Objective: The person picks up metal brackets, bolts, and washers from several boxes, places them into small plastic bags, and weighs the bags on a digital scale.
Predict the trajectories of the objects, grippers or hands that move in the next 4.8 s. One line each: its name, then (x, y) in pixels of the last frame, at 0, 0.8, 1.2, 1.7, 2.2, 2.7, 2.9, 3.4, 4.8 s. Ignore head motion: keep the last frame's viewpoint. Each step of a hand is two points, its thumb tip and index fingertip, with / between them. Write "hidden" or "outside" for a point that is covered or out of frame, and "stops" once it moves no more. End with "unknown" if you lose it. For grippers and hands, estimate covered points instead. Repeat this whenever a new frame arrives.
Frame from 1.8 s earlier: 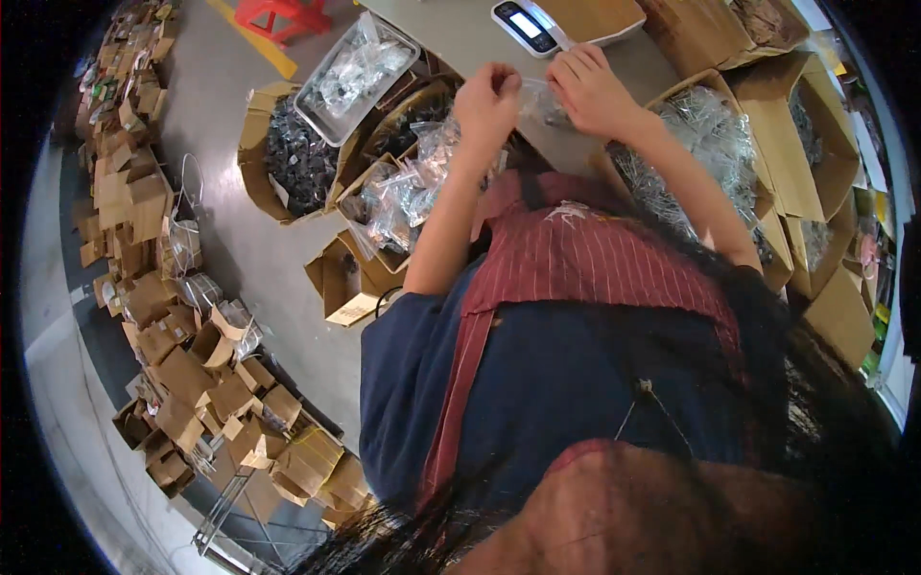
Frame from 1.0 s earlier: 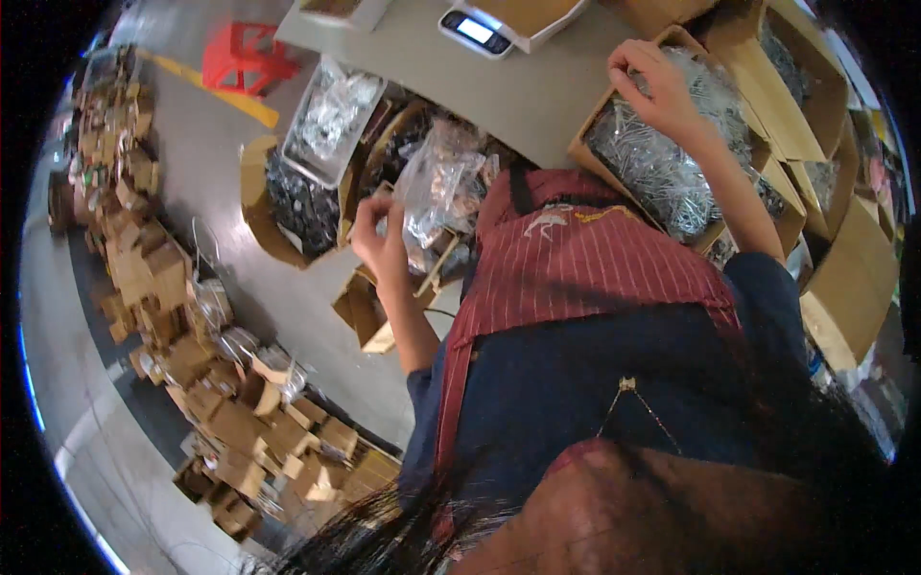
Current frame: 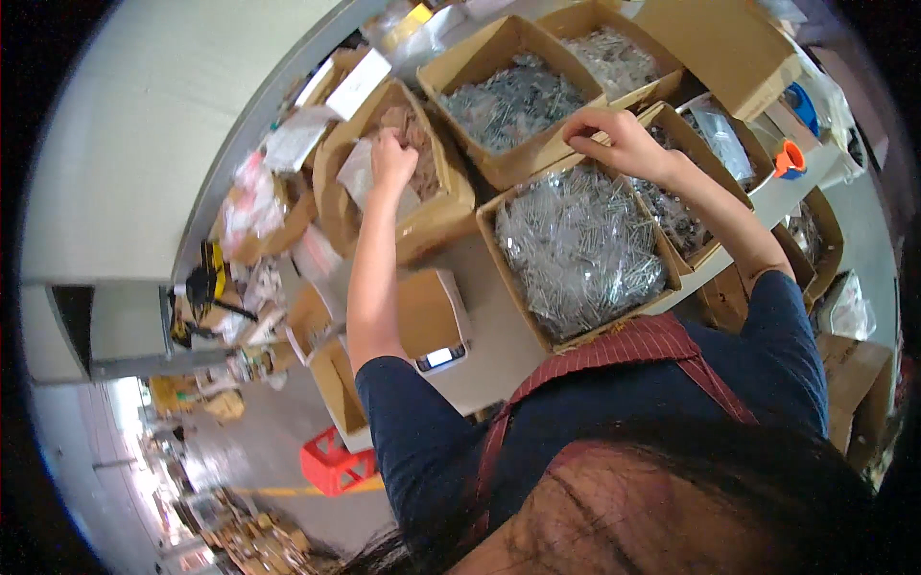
packet of wooden dowels: hidden (385, 110) (460, 129) (533, 153) hidden hidden hidden hidden (598, 286)
packet of bluish screws: hidden hidden (513, 66) (504, 147) (557, 204) (628, 198) (648, 216) (631, 247) (586, 310)
clear packet of small metal pins: hidden hidden hidden hidden hidden (618, 124) (587, 191) (603, 229) hidden
left hand: (407, 144)/(397, 134) (378, 106)/(384, 110) (442, 130)/(457, 96) (480, 130)/(511, 123) (552, 192)/(559, 188) (610, 178)/(616, 182) (620, 185)/(621, 186) (601, 211)/(608, 210) (568, 260)/(577, 253)
right hand: (577, 136)/(572, 129) (547, 86)/(545, 79) (532, 56)/(526, 50) (566, 30)/(556, 28) (625, 62)/(623, 60) (639, 88)/(630, 84) (646, 146)/(640, 147) (737, 175)/(734, 164) (643, 163)/(642, 156)

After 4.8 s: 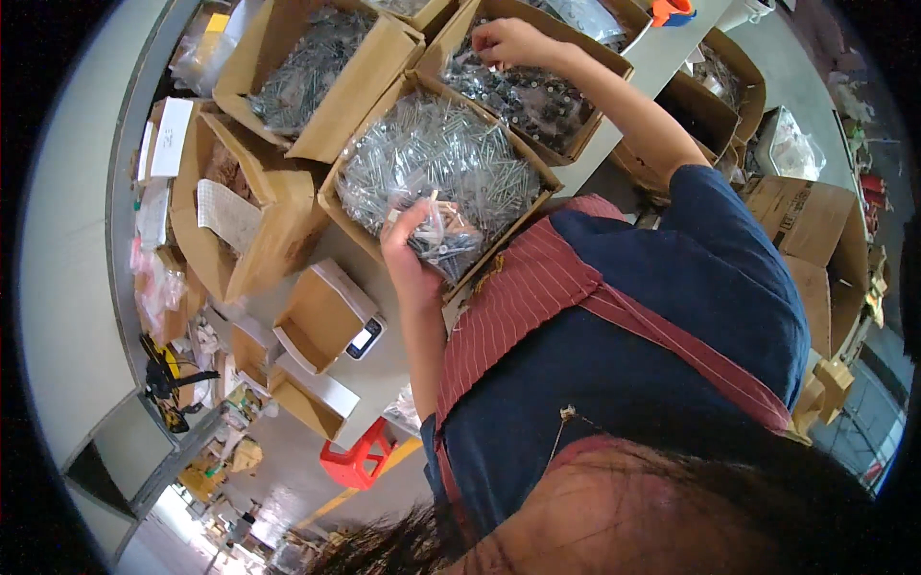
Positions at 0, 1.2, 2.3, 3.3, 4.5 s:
packet of wooden dowels: (452, 224) (427, 272) (306, 332) stops
packet of bluish screws: (449, 256) (433, 297) (325, 337) stops
packet of silver screws: hidden (394, 240) (319, 301) stops
stack of empty red-striped zip bags: hidden hidden (260, 213) (445, 267) (452, 293)
left hand: (413, 207)/(426, 192) (368, 254)/(390, 226) (264, 234)/(260, 242) (423, 318)/(409, 320) (421, 354)/(388, 351)
right hand: (484, 59)/(481, 52) (384, 227)/(384, 236) (395, 157)/(405, 162) (387, 166)/(385, 167) (451, 335)/(441, 328)

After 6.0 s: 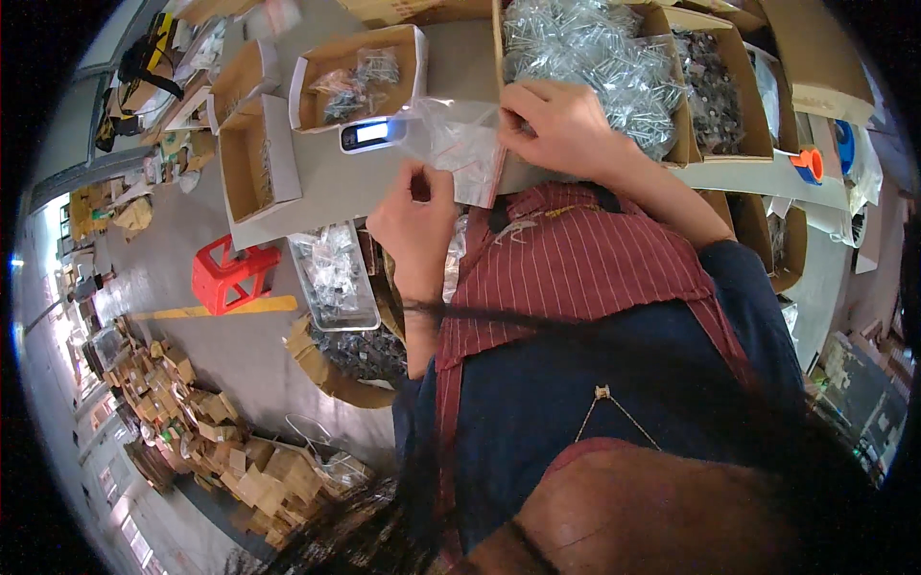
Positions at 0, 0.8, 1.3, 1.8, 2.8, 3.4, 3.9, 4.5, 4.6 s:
packet of wooden dowels: (332, 82) (332, 82) (332, 82) (332, 82) (328, 134) (382, 186) (371, 173) (382, 179) (382, 179)
packet of bluish screws: (345, 105) (345, 105) (345, 105) (345, 105) (345, 105) (345, 105) (318, 108) (357, 140) (351, 142)
packet of silver screws: (378, 65) (378, 65) (361, 68) (380, 137) hidden hidden hidden hidden hidden
single clear zip bag: (446, 134) (364, 160) (377, 174) (399, 159) (376, 160) (392, 191) (372, 175) (381, 179) (382, 179)
left hand: (436, 169)/(431, 170) (362, 207)/(349, 196) (359, 194)/(354, 192) (377, 171)/(378, 165) (357, 173)/(360, 168) (353, 189)/(353, 187) (344, 189)/(349, 185) (356, 185)/(359, 179) (357, 185)/(360, 180)
right hand: (507, 121)/(509, 109) (411, 110)/(392, 120) (379, 53)/(371, 52) (396, 115)/(383, 114) (328, 101)/(323, 104) (383, 169)/(375, 171) (323, 98)/(315, 96) (362, 115)/(331, 127) (356, 115)/(324, 128)

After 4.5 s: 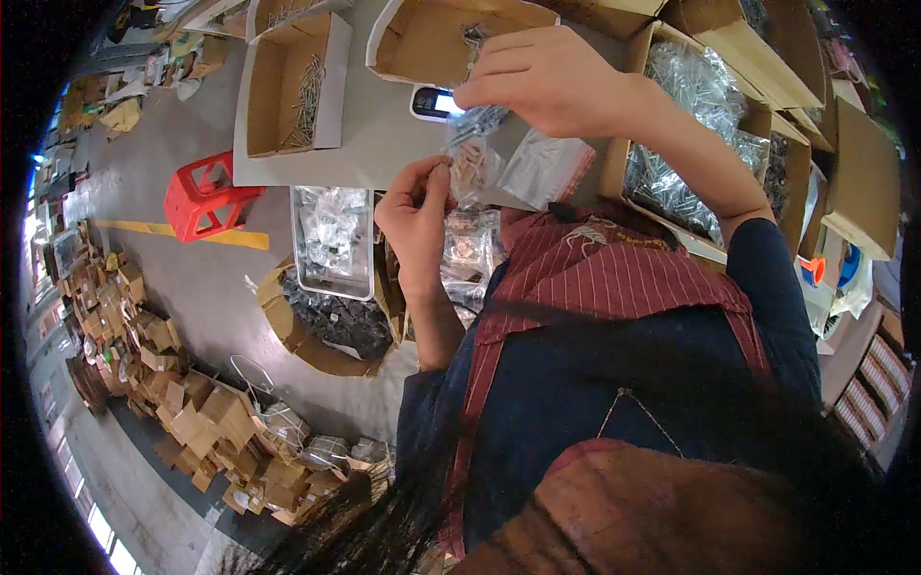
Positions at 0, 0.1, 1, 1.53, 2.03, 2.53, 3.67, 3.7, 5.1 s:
packet of bluish screws: (475, 122) (473, 125) (497, 168) (498, 155) (502, 148) (502, 153) (518, 141) (518, 141) hidden
clear packet of small metal pins: (474, 74) (474, 74) (474, 74) (474, 74) (453, 69) (435, 65) (555, 79) (553, 79) (502, 153)
packet of round metal fittings: (473, 33) (473, 33) (474, 25) (474, 23) (453, 53) hidden (576, 33) (574, 33) (471, 122)
packet of small black screws: hidden hidden hidden (499, 74) (475, 70) (454, 66) (614, 66) (613, 66) (501, 127)
single clear zip bag: (473, 171) (473, 172) (498, 166) (503, 158) (500, 152) (499, 155) (511, 150) (511, 150) (498, 160)
left hand: (442, 168)/(444, 161) (443, 169)/(444, 162) (457, 172)/(462, 164) (460, 157)/(464, 150) (462, 158)/(465, 151) (460, 160)/(463, 154) (471, 150)/(476, 144) (472, 150)/(476, 144) (465, 146)/(466, 140)
right hand: (503, 100)/(466, 100) (502, 100)/(466, 100) (455, 56)/(419, 54) (468, 2)/(465, 15) (480, 64)/(475, 57) (468, 58)/(447, 55) (563, 19)/(563, 60) (563, 18)/(564, 61) (504, 124)/(479, 121)

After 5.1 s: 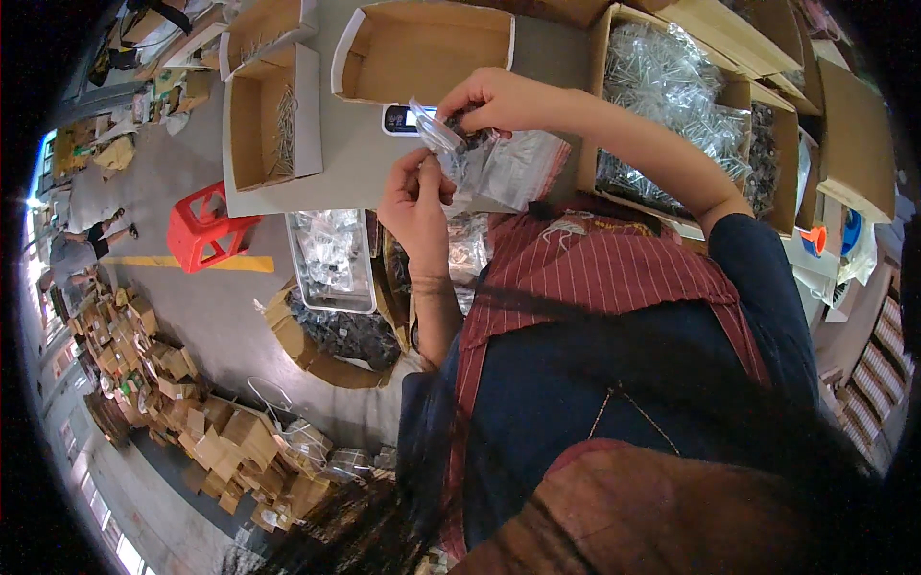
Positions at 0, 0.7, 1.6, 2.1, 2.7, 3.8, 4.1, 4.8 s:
packet of round metal fittings: (436, 134) (458, 155) hidden hidden hidden hidden hidden hidden
single clear zip bag: (466, 168) (466, 166) (476, 165) (462, 175) (463, 177) (477, 172) (482, 174) (486, 167)
left hand: (431, 159)/(432, 152) (455, 172)/(444, 164) (457, 181)/(439, 158) (429, 188)/(418, 179) (443, 176)/(434, 169) (448, 165)/(444, 157) (455, 164)/(453, 158) (468, 155)/(462, 149)
right hand: (467, 131)/(444, 132) (472, 151)/(451, 147) (498, 137)/(487, 133) (499, 163)/(489, 155) (492, 181)/(481, 169) (489, 160)/(483, 153) (489, 162)/(486, 153) (489, 151)/(482, 141)

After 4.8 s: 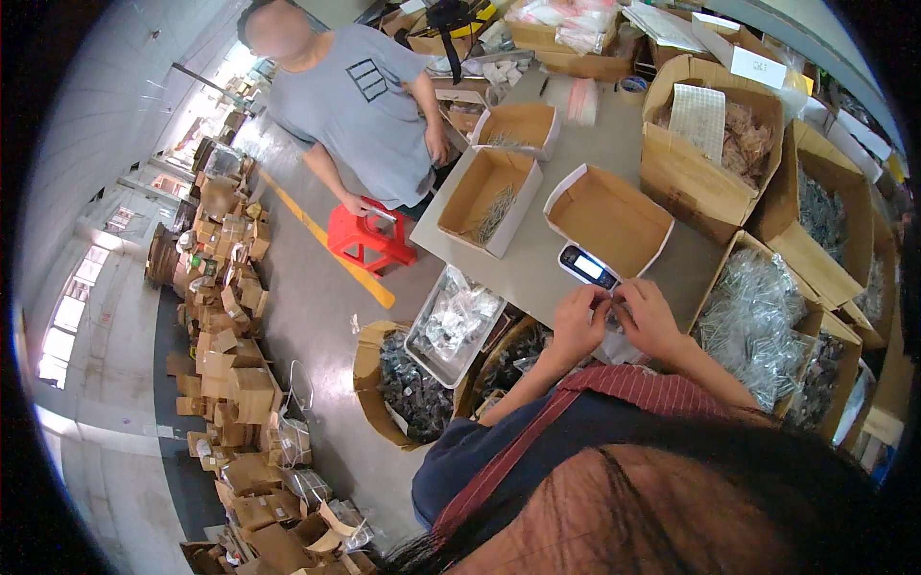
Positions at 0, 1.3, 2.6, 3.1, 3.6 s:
single clear zip bag: (613, 316) (598, 308) stops
left hand: (606, 303)/(605, 296) (579, 288)/(576, 284) (560, 277)/(558, 276) (556, 275)/(555, 275) (594, 318)/(581, 294)

